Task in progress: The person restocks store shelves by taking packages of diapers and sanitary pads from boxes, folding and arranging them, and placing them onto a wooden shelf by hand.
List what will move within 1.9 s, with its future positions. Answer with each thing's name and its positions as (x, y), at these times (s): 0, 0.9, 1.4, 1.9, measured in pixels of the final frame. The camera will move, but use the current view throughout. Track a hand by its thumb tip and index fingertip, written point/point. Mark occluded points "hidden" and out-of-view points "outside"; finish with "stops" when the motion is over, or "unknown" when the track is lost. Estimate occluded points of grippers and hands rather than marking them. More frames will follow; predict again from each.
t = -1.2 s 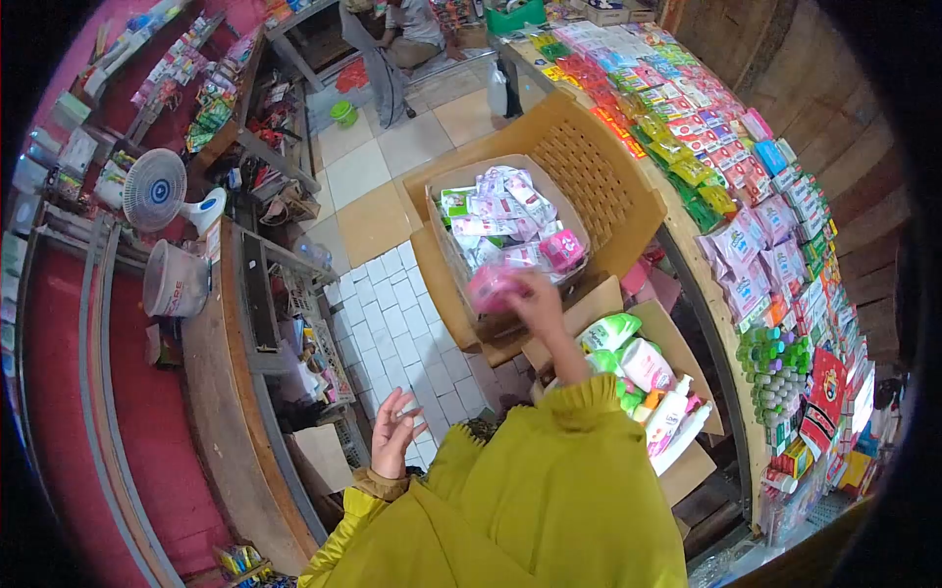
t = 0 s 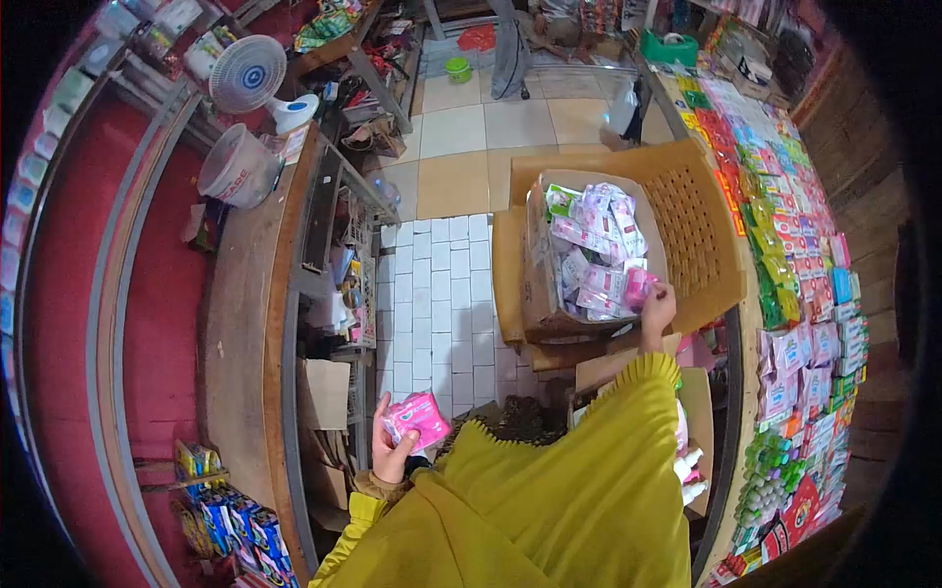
pink sanitary pad pack: (417, 422) (395, 437) (360, 443) (259, 509)
pink sanitary pad pack: (639, 287) (636, 290) (461, 318) (253, 504)
left hand: (415, 431)/(387, 395) (394, 446)/(365, 414) (353, 454)/(322, 425) (262, 510)/(243, 499)
right hand: (651, 287)/(653, 285) (630, 296)/(637, 282) (483, 333)/(481, 311) (264, 500)/(249, 483)

